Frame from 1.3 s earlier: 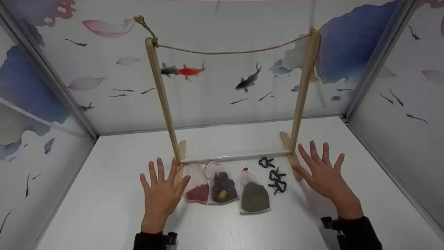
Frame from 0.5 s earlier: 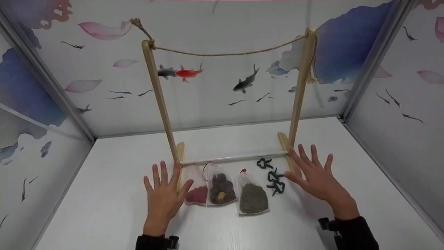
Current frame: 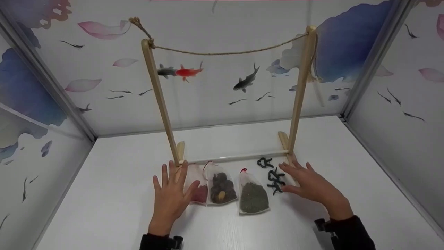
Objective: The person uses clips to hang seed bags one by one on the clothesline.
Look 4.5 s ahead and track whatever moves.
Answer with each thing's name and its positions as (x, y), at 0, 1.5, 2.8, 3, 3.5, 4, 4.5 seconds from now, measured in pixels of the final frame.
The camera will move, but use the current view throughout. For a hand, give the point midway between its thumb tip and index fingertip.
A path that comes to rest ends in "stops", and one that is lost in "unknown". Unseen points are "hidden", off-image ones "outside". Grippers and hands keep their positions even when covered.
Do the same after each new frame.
dark green plastic clip: (275, 187) (278, 188) (250, 202) (249, 202) (246, 198) (241, 192) (227, 182)
left hand: (195, 173) (234, 188) (246, 202) (244, 201) (242, 198) (237, 194) (224, 185)
right hand: (283, 177) (279, 192) (252, 204) (251, 203) (250, 199) (252, 192) (261, 180)

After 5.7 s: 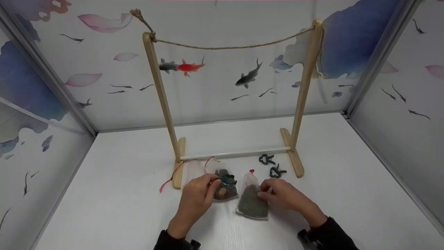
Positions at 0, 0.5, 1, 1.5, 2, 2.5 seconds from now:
dark green plastic clip: (228, 180) (228, 180) (228, 181) (226, 179) (237, 158) (250, 101)
mesh bag of green seeds: (253, 199) (253, 191) (257, 189) (260, 186) (280, 159) (294, 114)
left hand: (223, 181) (223, 181) (223, 182) (222, 181) (232, 158) (243, 106)
right hand: (262, 194) (262, 183) (264, 181) (265, 178) (283, 149) (298, 102)

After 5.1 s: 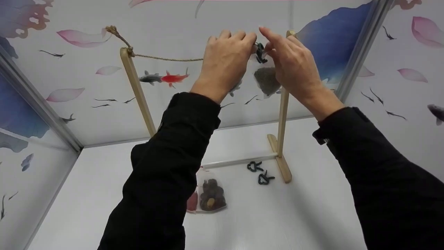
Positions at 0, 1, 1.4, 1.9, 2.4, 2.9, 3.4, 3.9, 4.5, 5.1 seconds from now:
dark green plastic clip: (259, 52) (259, 59) stops
mesh bag of green seeds: (267, 76) (264, 84) stops
dark green plastic clip: (265, 178) (265, 178) (265, 178) (265, 178) (265, 178) (265, 178) (265, 178) (262, 183) (260, 187) (254, 186)
left hand: (256, 49) (259, 59) (252, 67) (254, 79) (249, 107) (247, 153) (254, 174) (257, 186) stops
right hand: (268, 44) (271, 61) (271, 66) (273, 75) (276, 113) (266, 163) (268, 177) (269, 183) (269, 188) (265, 186)

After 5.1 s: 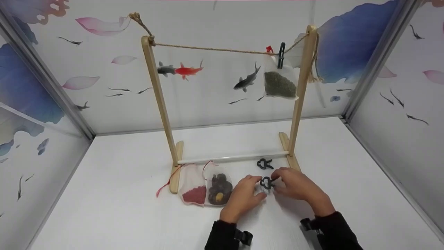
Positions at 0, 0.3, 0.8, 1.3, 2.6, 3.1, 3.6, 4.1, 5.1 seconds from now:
dark green plastic clip: (267, 183) (263, 178) (260, 178) (256, 173) (265, 162) (267, 159) (267, 161) stops
left hand: (266, 186) (265, 180) (265, 180) (262, 174) (261, 170) (233, 162) (212, 166) (213, 170) (217, 173)
right hand: (276, 184) (272, 179) (269, 180) (267, 171) (275, 164) (279, 161) (277, 161) stops

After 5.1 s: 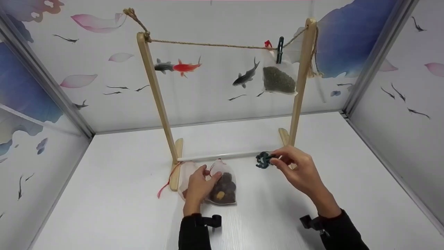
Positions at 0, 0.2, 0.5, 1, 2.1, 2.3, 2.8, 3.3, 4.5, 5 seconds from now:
dark green plastic clip: (264, 160) (264, 160) (263, 160) (264, 160) (263, 161) (264, 161) (264, 160) (264, 162) (263, 82) (264, 44)
mesh bag of large brown seeds: (223, 186) (224, 186) (223, 187) (225, 186) (228, 184) (228, 184) (231, 178) (234, 176) (235, 112) (236, 88)
left hand: (217, 170) (218, 172) (217, 175) (220, 173) (227, 168) (228, 170) (231, 165) (232, 163) (243, 97) (239, 72)
right hand: (274, 160) (274, 160) (273, 160) (273, 161) (273, 160) (273, 160) (274, 160) (273, 161) (272, 82) (270, 39)

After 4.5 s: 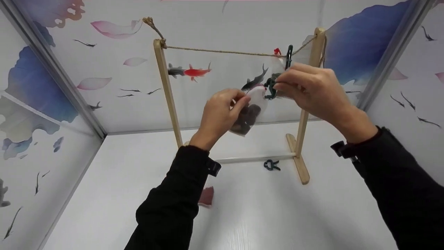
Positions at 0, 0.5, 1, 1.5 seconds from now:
dark green plastic clip: (271, 87) (273, 52) (269, 54) (260, 60)
mesh bag of large brown seeds: (246, 114) (245, 94) (243, 90) (244, 90)
left hand: (251, 102) (248, 78) (246, 73) (248, 73)
right hand: (280, 88) (280, 47) (274, 45) (265, 52)

